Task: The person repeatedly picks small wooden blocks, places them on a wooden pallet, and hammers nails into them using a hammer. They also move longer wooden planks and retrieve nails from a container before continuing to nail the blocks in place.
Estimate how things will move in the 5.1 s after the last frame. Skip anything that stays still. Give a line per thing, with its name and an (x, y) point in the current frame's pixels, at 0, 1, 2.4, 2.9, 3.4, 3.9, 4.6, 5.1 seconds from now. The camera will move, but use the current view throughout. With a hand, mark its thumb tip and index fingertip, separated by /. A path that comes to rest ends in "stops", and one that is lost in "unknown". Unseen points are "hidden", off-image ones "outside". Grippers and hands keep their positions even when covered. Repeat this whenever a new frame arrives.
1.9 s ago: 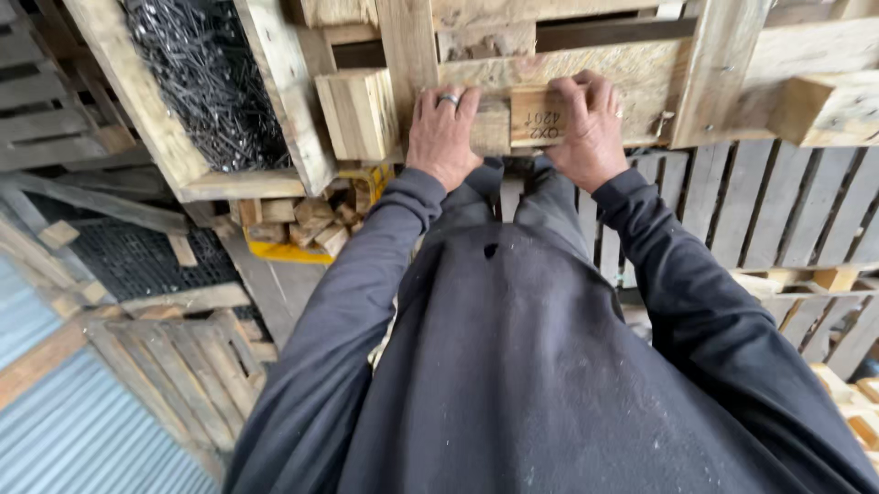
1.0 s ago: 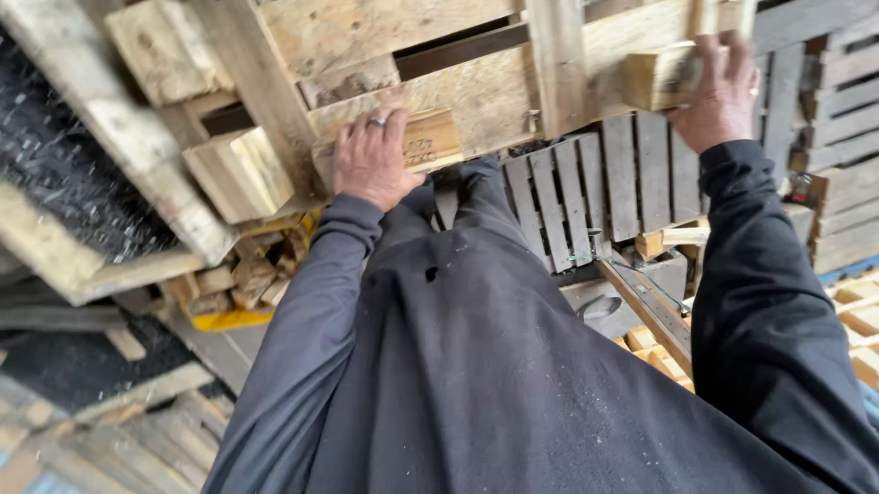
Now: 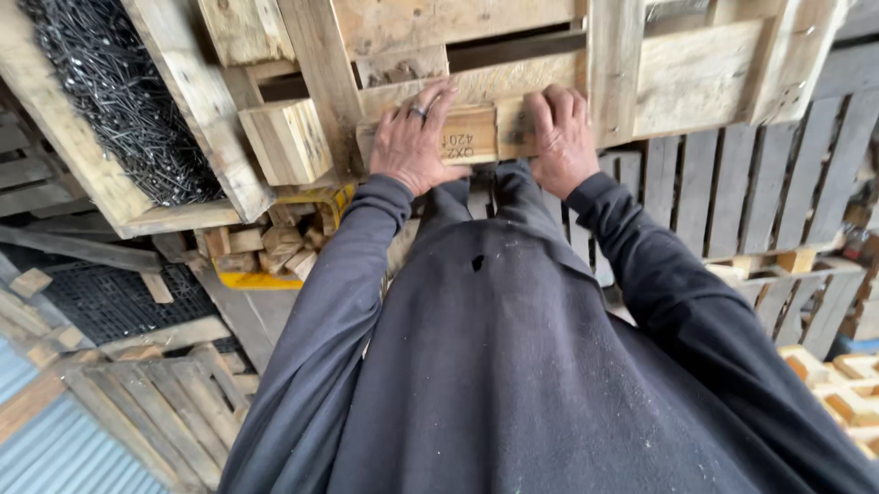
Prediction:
stamped wooden block: (463, 134) (453, 135) (489, 137) (551, 127) (558, 135) stops
weathered wooden block: (374, 144) (389, 146) (389, 153) (389, 153) (398, 146) (393, 148) (396, 134) (410, 161)
pale wooden block: (529, 126) (635, 115) (735, 109) (735, 109) (723, 105) (719, 109) (737, 105) (737, 105)
left hand: (463, 175)/(451, 93) (427, 184)/(376, 110) (511, 165)/(500, 101) (555, 164)/(576, 88) (418, 181)/(392, 111) (396, 176)/(378, 115) (388, 153)/(388, 77) (416, 182)/(368, 119)
right hand: (547, 149)/(532, 93) (643, 137)/(663, 75) (619, 273)/(628, 263) (682, 191)/(715, 167) (746, 122)/(737, 75) (727, 121)/(731, 65) (578, 300)/(593, 287) (604, 321)/(610, 314)

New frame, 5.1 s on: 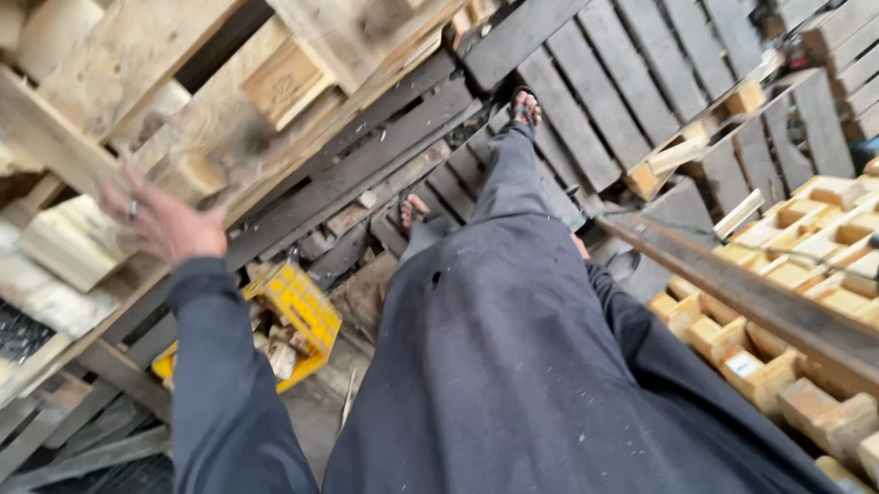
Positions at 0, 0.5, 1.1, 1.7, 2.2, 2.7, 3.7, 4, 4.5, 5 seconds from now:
left hand: (227, 198)/(110, 160) (485, 244)/(472, 239) outside/(525, 2) outside outside outside outside outside outside outside
right hand: (541, 237)/(549, 228) (628, 97)/(625, 95) outside outside outside outside outside outside outside outside

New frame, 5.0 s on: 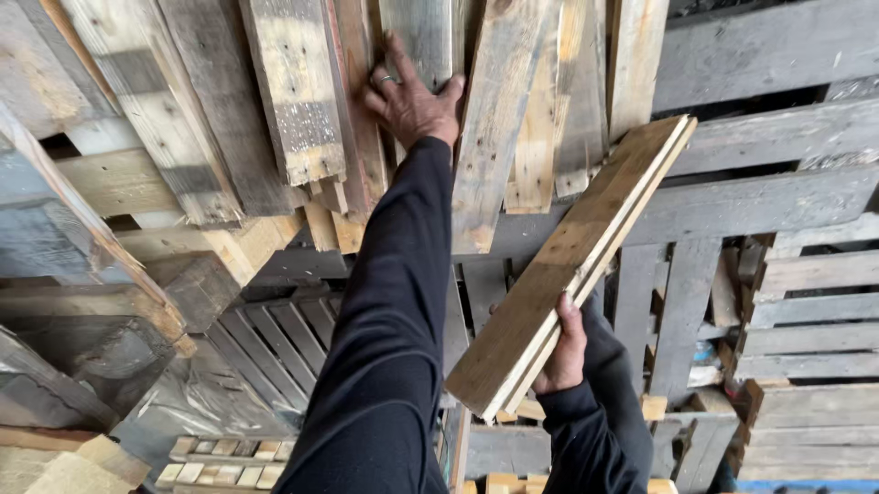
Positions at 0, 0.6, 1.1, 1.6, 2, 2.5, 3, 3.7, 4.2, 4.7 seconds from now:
wide tan plank: (591, 274) (531, 238) outside outside hidden hidden outside outside outside outside
greyish plank: (419, 48) (389, 367) hidden hidden hidden hidden hidden hidden hidden hidden
left hand: (471, 67)/(377, 9) (499, 451)/(467, 316) (235, 446)/(320, 411) outside unknown
right hand: (570, 288)/(517, 277) (544, 430)/(522, 356) outside outside unknown

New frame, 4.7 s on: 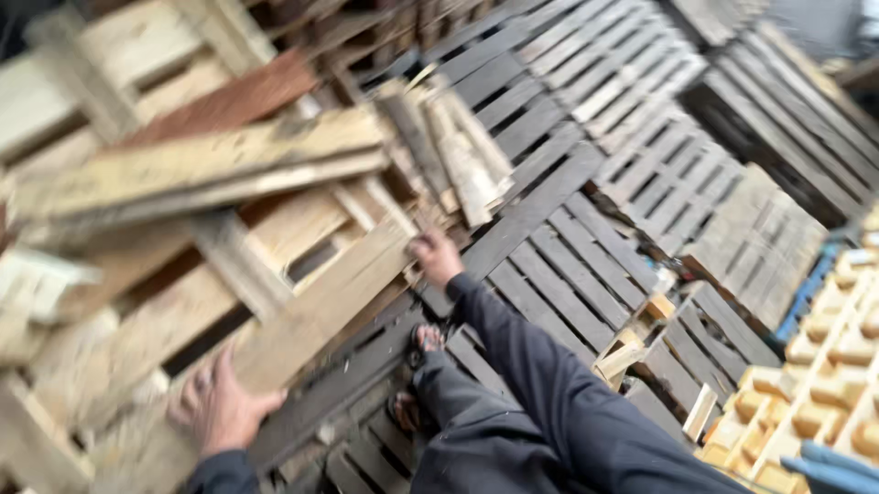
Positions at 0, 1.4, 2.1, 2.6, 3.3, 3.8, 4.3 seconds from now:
wide tan plank: (282, 343) (270, 343) (331, 295) (258, 354) (271, 347) (272, 347) (267, 352)
left hand: (286, 395)/(226, 340) (263, 402)/(212, 341) (383, 301)/(345, 247) (362, 322)/(319, 270) (370, 318)/(333, 263) (374, 315)/(336, 262) (375, 303)/(334, 250)
right hand: (412, 240)/(411, 238) (406, 251)/(409, 250) (392, 297)/(380, 250) (386, 294)/(368, 249) (392, 299)/(369, 258) (389, 297)/(369, 253) (400, 262)/(396, 252)

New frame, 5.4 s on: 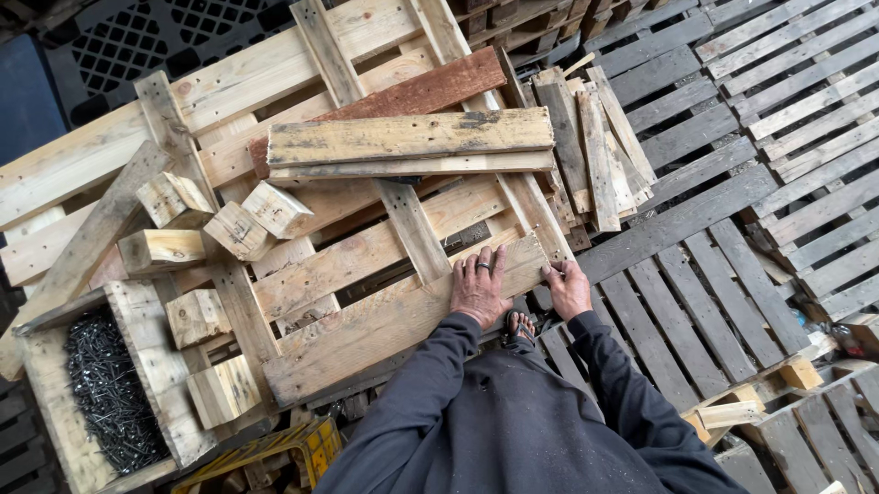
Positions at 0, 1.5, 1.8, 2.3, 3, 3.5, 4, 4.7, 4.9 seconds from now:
handful of nails: hidden hidden hidden hidden hidden hidden (158, 410) (128, 434) (127, 438)
left hand: (511, 305)/(499, 244) (435, 341)/(414, 327) (231, 383)/(217, 379) (163, 394)/(157, 396) (181, 415)/(173, 421) (189, 404)/(183, 409) (166, 406)/(166, 413) (102, 438)/(100, 429) (84, 460)/(106, 438)
right hand: (544, 264)/(548, 262) (483, 304)/(478, 297) (409, 354)/(404, 349) (325, 370)/(315, 365) stops

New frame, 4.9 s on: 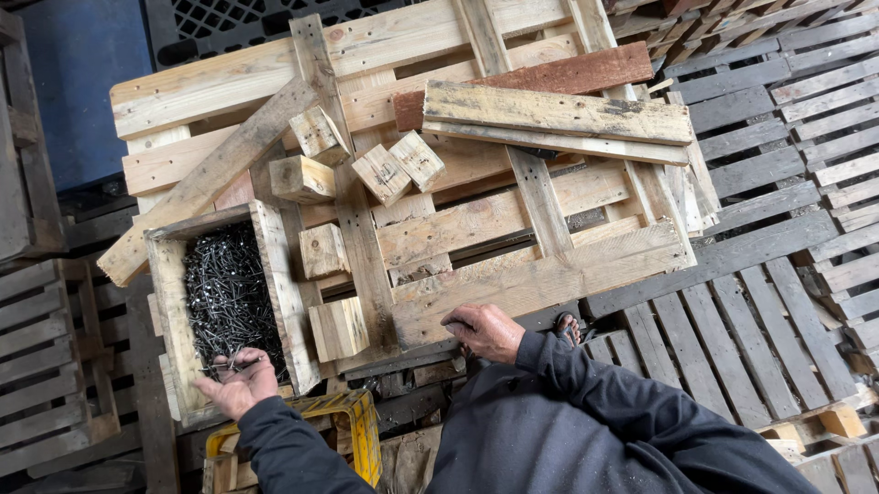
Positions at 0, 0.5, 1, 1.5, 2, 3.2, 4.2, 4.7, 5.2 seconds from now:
stained yellowish plank: (556, 113) (556, 113) (556, 113) (556, 113) (556, 113) hidden (597, 111) (615, 96) (650, 154)
greyish plank: (554, 144) (554, 144) (554, 144) (554, 144) (554, 144) (554, 144) (596, 122) (598, 106) hidden
handful of nails: (233, 365) (225, 374) (254, 371) hidden hidden (602, 318) (556, 253) (562, 253) (550, 259)
black-handled hammer: (538, 152) (538, 152) (538, 152) (538, 152) (538, 152) (538, 152) (538, 152) (481, 129) (564, 193)
left hand: (192, 379)/(218, 361) (187, 375)/(200, 363) (216, 348)/(239, 349) (273, 349)/(267, 347) (265, 351)/(260, 364) (583, 273)/(602, 286) (565, 240)/(560, 243) (573, 246)/(566, 246) (568, 253)/(563, 253)
right hand: (452, 327)/(446, 321) (455, 326)/(449, 321) (454, 324)/(447, 319) (453, 322)/(447, 316) (458, 321)/(452, 317) (689, 276)/(678, 286) (573, 150)/(562, 135) (497, 147)/(492, 126) (589, 259)/(596, 242)

